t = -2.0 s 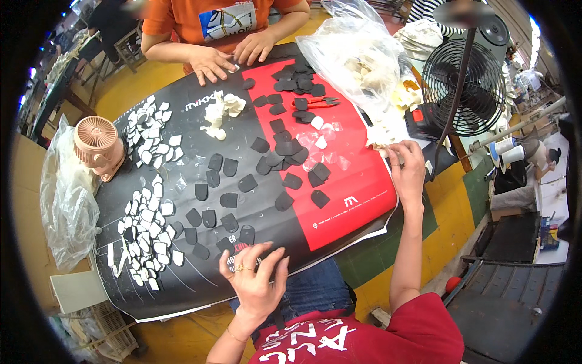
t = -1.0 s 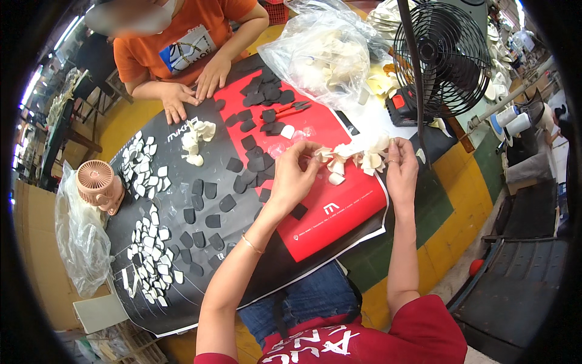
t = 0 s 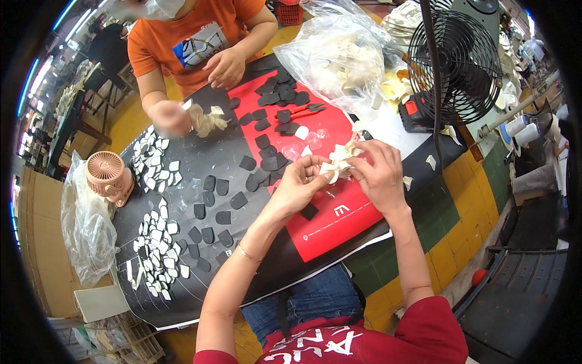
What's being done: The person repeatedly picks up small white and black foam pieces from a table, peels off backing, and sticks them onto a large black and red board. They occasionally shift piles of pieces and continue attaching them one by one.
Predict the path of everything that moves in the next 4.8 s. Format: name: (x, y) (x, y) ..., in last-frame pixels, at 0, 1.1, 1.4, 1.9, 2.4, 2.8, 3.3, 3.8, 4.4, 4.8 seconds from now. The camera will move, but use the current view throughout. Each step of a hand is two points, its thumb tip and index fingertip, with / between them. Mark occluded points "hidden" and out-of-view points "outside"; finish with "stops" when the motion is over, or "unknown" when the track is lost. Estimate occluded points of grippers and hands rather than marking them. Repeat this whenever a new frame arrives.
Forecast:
bunch of white adhesive pieces: (341, 162) (376, 134) stops
small clump of white adhesive pieces: hidden (346, 211) (312, 219) (307, 215) stops
white adhesive piece: hidden (312, 227) (291, 242) (256, 266) (276, 260) (279, 252) (252, 269) (248, 263) (233, 258) (231, 259)
black foam piece: (224, 260) (224, 260) (224, 260) (224, 260) hidden hidden hidden (238, 255) (242, 258) (241, 258)
left hand: (330, 174)/(330, 163) (312, 227)/(304, 219) (280, 227)/(283, 210) (266, 270)/(262, 267) (250, 254)/(244, 240) (270, 249)/(256, 245) (251, 271)/(245, 262) (253, 275)/(244, 264) (260, 278)/(247, 265) (258, 278)/(247, 265)
right hand: (353, 169)/(353, 159) (346, 216)/(337, 207) (328, 228)/(310, 224) (277, 277)/(268, 238) (290, 259)/(285, 251) (290, 251)/(287, 241) (268, 269)/(265, 260) (264, 257)/(259, 250) (247, 251)/(238, 239) (245, 249)/(234, 237)

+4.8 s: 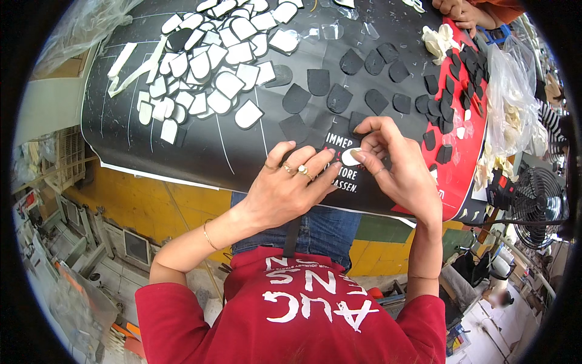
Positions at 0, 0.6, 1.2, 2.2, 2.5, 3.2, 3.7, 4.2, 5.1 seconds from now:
small clump of white adhesive pieces: (434, 176) (434, 176) (434, 176) (434, 176) (434, 176) (421, 176) (403, 211) (392, 202) hidden
white adhesive piece: (351, 157) (349, 156) (349, 157) (337, 151) (334, 149) (260, 114) (249, 115) stops
white adhesive piece: hidden hidden hidden hidden hidden hidden hidden (379, 184) (348, 181)
black foam piece: (345, 158) (346, 155) (348, 156) (338, 151) (335, 150) (260, 116) (249, 116) stops
left hand: (325, 186)/(332, 166) (330, 190)/(338, 163) (329, 190)/(341, 163) (327, 188)/(334, 161) (319, 185)/(325, 160) (250, 126)/(256, 122) (392, 210)/(398, 192) (376, 178)/(372, 178) (324, 194)/(341, 186)
right hand: (360, 154)/(362, 130) (357, 154)/(361, 133) (359, 156)/(369, 139) (340, 179)/(346, 146) (349, 170)/(365, 132) (422, 180)/(428, 180) (395, 208)/(406, 210) (387, 202)/(393, 205) (348, 193)/(344, 180)

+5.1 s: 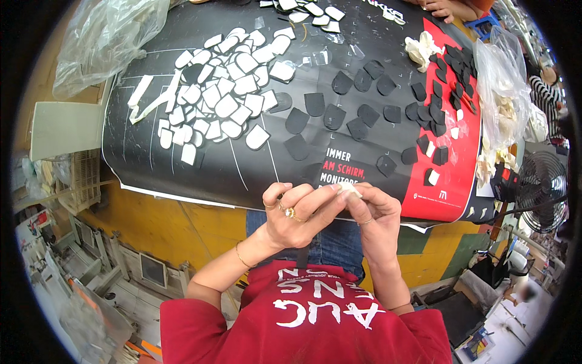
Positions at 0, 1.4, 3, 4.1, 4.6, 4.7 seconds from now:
white adhesive piece: (349, 189) (346, 176) (336, 171) (336, 169) stops
black foam piece: (297, 147) (335, 170) (333, 169) (335, 169) stops
left hand: (329, 203)/(343, 194) (318, 207)/(329, 179) (326, 208)/(326, 175) stops
right hand: (350, 200)/(346, 189) (351, 176)/(353, 169) (341, 167)/(345, 165) (349, 164)/(357, 162) (340, 160)/(359, 151) (345, 156)/(360, 148)

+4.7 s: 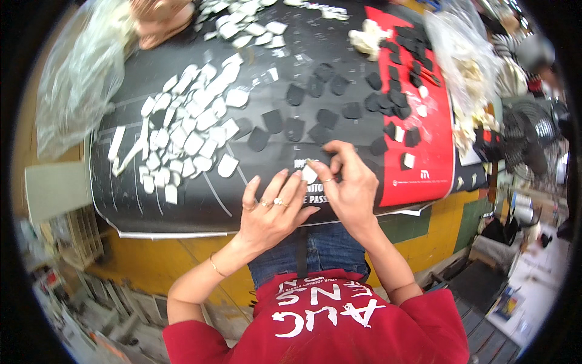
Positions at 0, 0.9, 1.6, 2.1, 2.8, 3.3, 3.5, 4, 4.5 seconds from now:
white adhesive piece: (309, 174) (229, 176) stops
white adhesive piece: (409, 160) (406, 157) (385, 178) (370, 182) (331, 171) (319, 162) stops
black foam piece: (309, 174) (229, 177) stops
black foam piece: hidden hidden (335, 172) (320, 159) (320, 159) (312, 158) stops
left hand: (308, 206)/(299, 185) (281, 200)/(279, 190) (324, 182)/(320, 179) (347, 206)/(338, 195) (309, 183)/(308, 168) stops
right hand: (316, 162)/(328, 152) (407, 161)/(411, 161) (384, 176)/(389, 172) (363, 184)/(357, 171) (338, 172)/(337, 165) (326, 163)/(327, 157) stops

